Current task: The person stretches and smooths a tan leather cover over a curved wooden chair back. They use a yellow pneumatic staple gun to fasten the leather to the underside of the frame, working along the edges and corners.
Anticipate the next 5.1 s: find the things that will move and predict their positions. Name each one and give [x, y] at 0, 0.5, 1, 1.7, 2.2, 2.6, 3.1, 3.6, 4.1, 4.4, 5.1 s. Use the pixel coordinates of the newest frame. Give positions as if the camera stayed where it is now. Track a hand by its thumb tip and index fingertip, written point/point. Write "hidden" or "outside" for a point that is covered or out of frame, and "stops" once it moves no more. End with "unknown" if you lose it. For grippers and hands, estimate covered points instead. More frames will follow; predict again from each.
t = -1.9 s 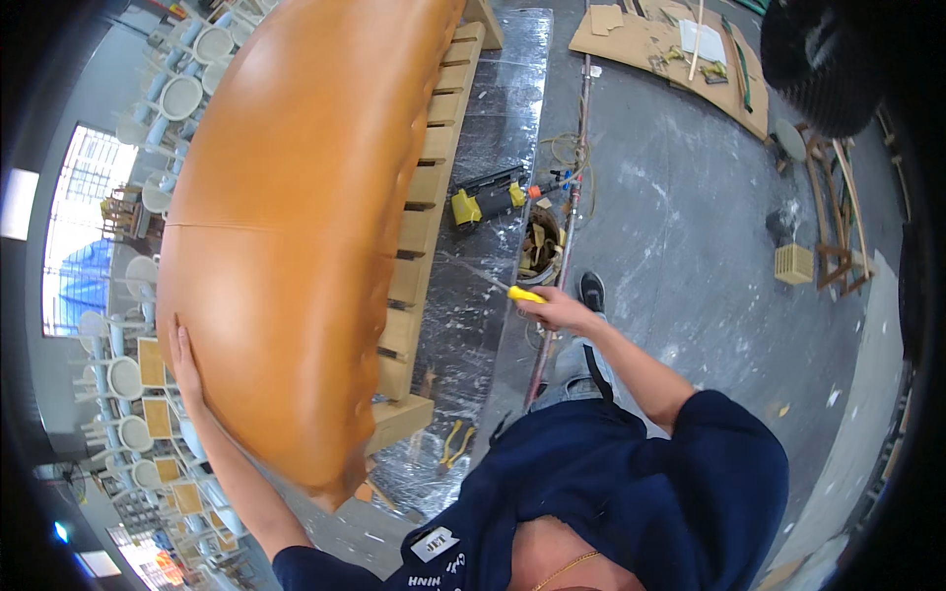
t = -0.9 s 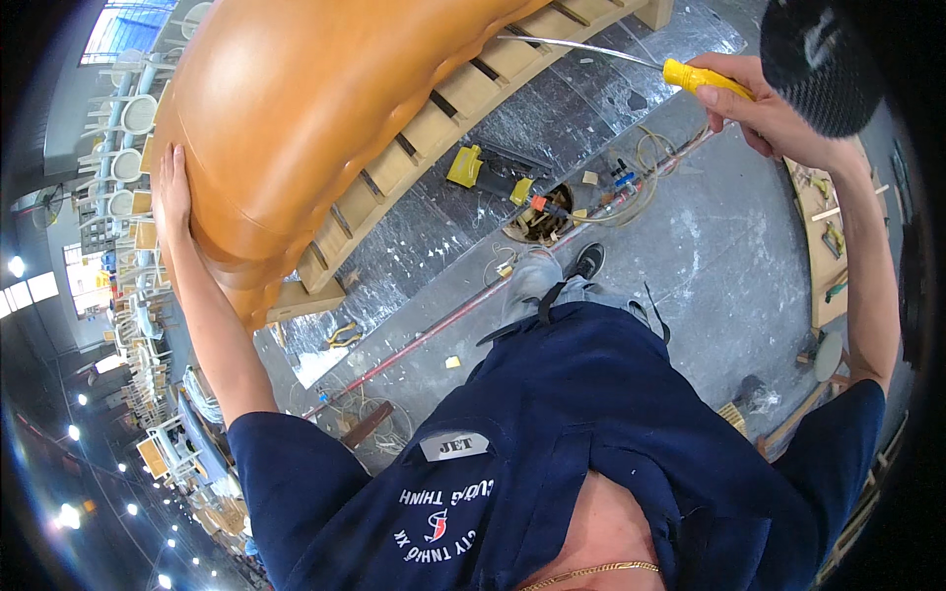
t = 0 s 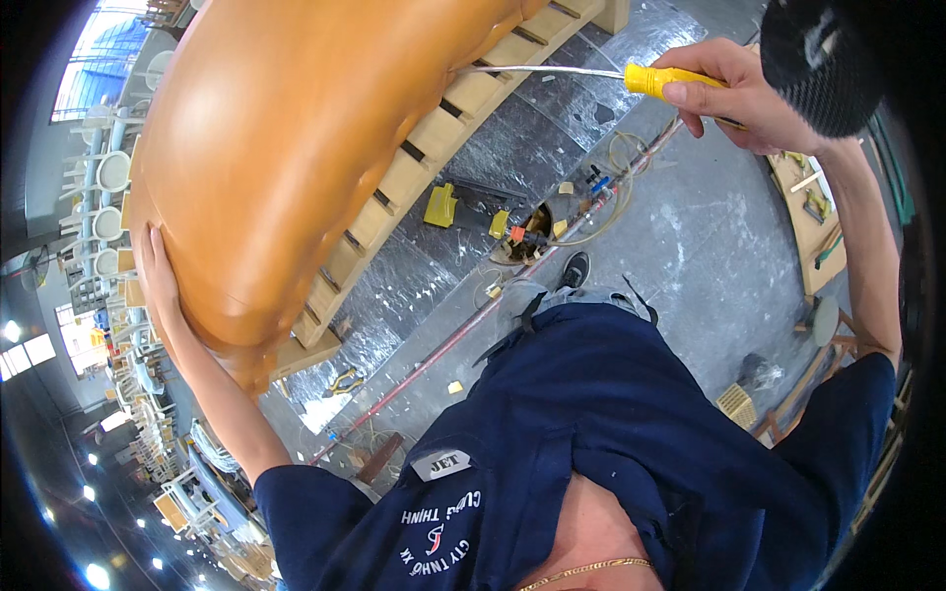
yellow-handled staple remover: [624, 77] [604, 7] [591, 1] [478, 33] [461, 38] [457, 49] [472, 50] [554, 78] [514, 64] [451, 7] [500, 18]
right hand: [678, 97]/[658, 74] [680, 8]/[683, 5] outside outside outside outside outside [611, 43]/[618, 33] [597, 30]/[619, 28] outside [543, 33]/[497, 46]

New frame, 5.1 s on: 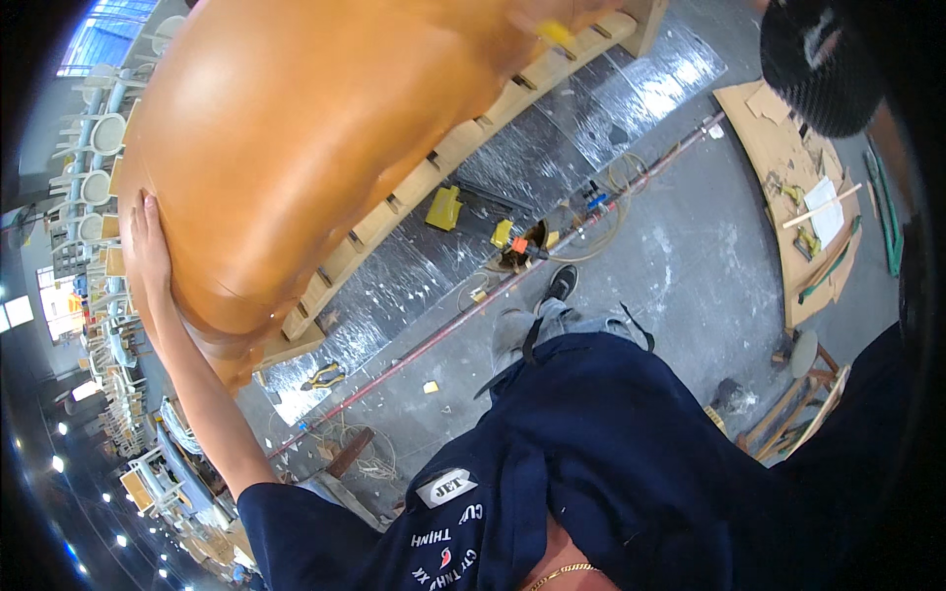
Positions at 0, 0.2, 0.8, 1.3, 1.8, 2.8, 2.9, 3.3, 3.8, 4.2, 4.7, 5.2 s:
yellow-handled staple remover: [553, 33] [667, 121] [535, 158] hidden hidden hidden [522, 145] stops
yellow pneumatic staple gun: [469, 216] [469, 216] [469, 216] [469, 216] [469, 216] [469, 216] [469, 216] [469, 216] [458, 215] [494, 210] [477, 179] [467, 215]
left hand: [145, 208]/[136, 197] [147, 222]/[136, 209] [162, 79]/[163, 60] [179, 49]/[187, 32] [176, 55]/[183, 38] unknown
right hand: [580, 52]/[534, 58] [682, 139]/[673, 122] [523, 153]/[547, 160] [630, 84]/[588, 80] [621, 79]/[588, 71] [530, 61]/[478, 76] [495, 58]/[449, 77] [495, 71]/[445, 78] [456, 232]/[447, 204] [495, 238]/[502, 182] [460, 203]/[475, 136] [476, 235]/[470, 184]

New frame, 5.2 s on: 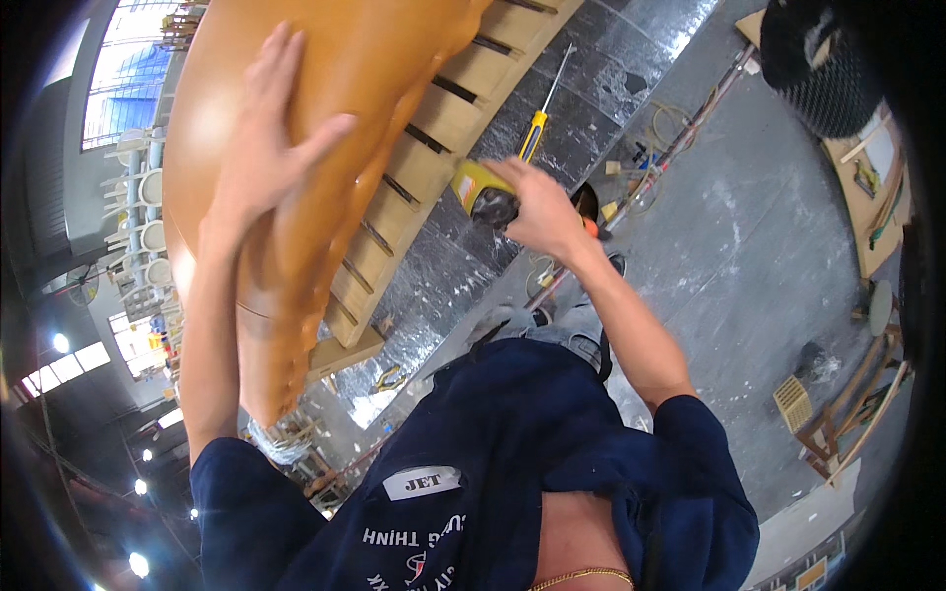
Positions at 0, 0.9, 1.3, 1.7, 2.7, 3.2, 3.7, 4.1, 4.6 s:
yellow pneumatic staple gun: [485, 195] hidden hidden hidden [470, 233] [478, 226] [578, 114] [548, 43] [519, 145]
left hand: [340, 115]/[304, 33] [210, 60]/[205, 42] [214, 57]/[214, 38] [209, 60]/[208, 41] [451, 18]/outside [451, 37]/outside [421, 44]/outside [437, 33]/outside [368, 74]/outside
right hand: [500, 214]/[483, 162] outside outside outside outside/[476, 20] [486, 249]/[469, 227] [557, 172]/[558, 91] [507, 115]/[489, 38] [528, 184]/[508, 123]

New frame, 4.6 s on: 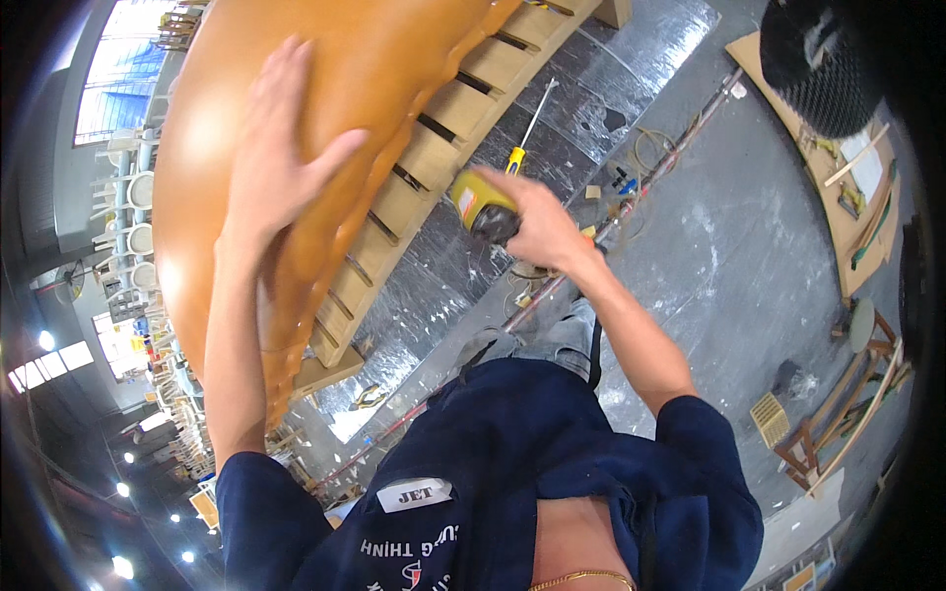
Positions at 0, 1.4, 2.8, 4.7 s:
left hand: [347, 126]/[313, 42] [173, 201]/[167, 180] [174, 205]/[172, 190] [174, 202]/[175, 188]
right hand: [498, 228]/[481, 169] [357, 287]/[382, 245] unknown

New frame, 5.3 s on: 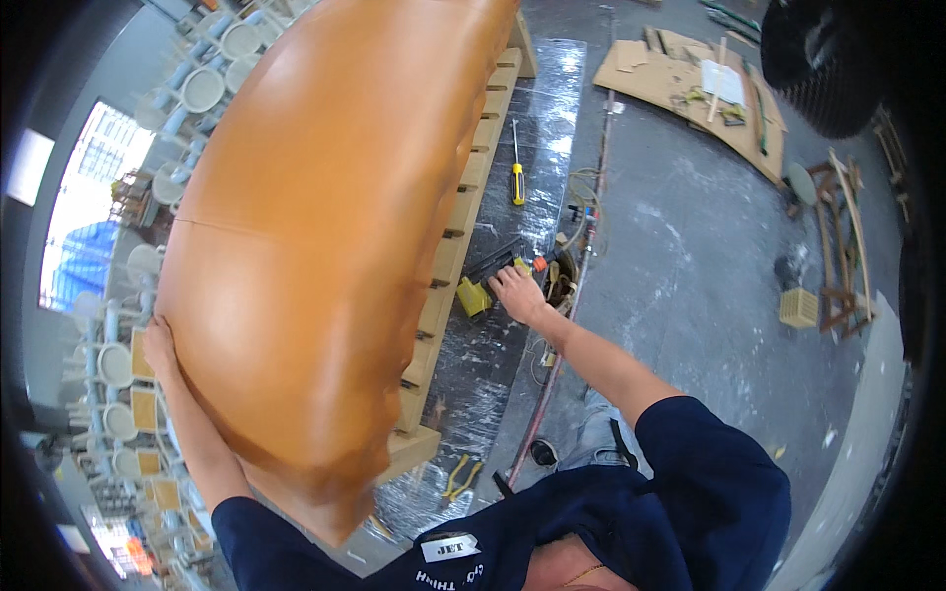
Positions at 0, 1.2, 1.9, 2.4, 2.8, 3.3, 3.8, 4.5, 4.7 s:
yellow pneumatic staple gun: [489, 288] [606, 79] outside outside [544, 2] [541, 1] [543, 6] stops
left hand: [162, 310]/[156, 322] outside [508, 1]/[502, 6] [503, 12]/[492, 13] [503, 14]/[491, 20] [499, 15]/[487, 20] [505, 10]/[499, 14] [497, 25]/[489, 23] [500, 17]/[490, 18]
right hand: [502, 295]/[493, 280] [604, 89]/[594, 77] [551, 5]/outside [547, 6]/outside [546, 9]/outside [543, 10]/outside [545, 14]/outside stops

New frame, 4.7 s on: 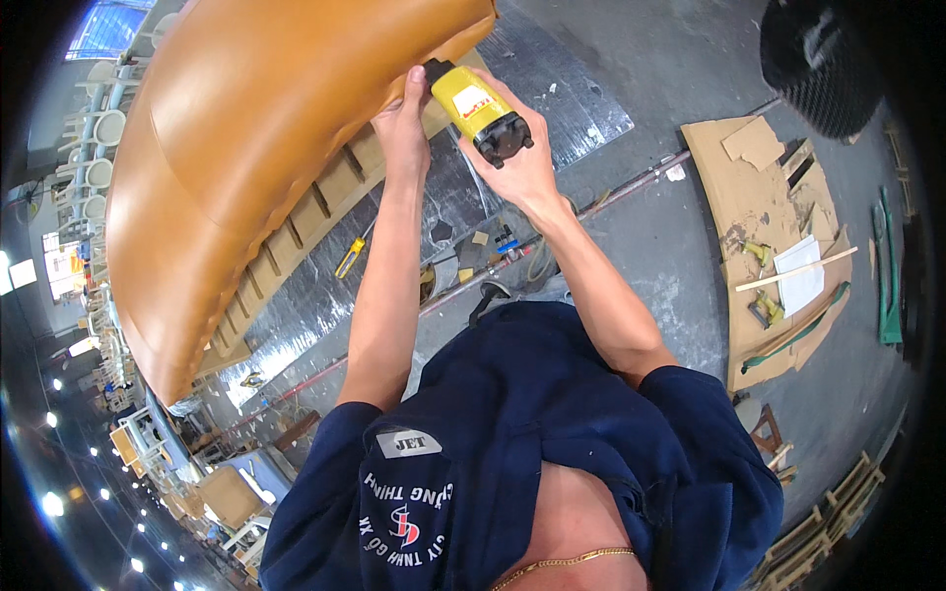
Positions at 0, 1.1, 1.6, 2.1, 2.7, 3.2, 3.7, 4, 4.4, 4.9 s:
yellow pneumatic staple gun: [477, 112] [472, 126] [455, 138] [441, 145] [435, 139] [428, 154] [426, 157] [413, 155] [407, 172] [393, 179]
left hand: [418, 72]/[412, 60] [427, 83]/[423, 75] [390, 96]/[386, 87] [392, 101]/[392, 92] [394, 106]/[393, 96] [384, 111]/[381, 102] [382, 113]/[380, 103] [384, 111]/[383, 100] [388, 115]/[385, 101] [341, 138]/[341, 129]
right hand: [465, 132]/[474, 69] [458, 148]/[462, 85] [438, 161]/[444, 95] [428, 166]/[428, 102] [418, 170]/[424, 103] [417, 178]/[418, 113] [410, 183]/[414, 117] [399, 186]/[403, 120] [393, 194]/[396, 125] [381, 204]/[383, 142]

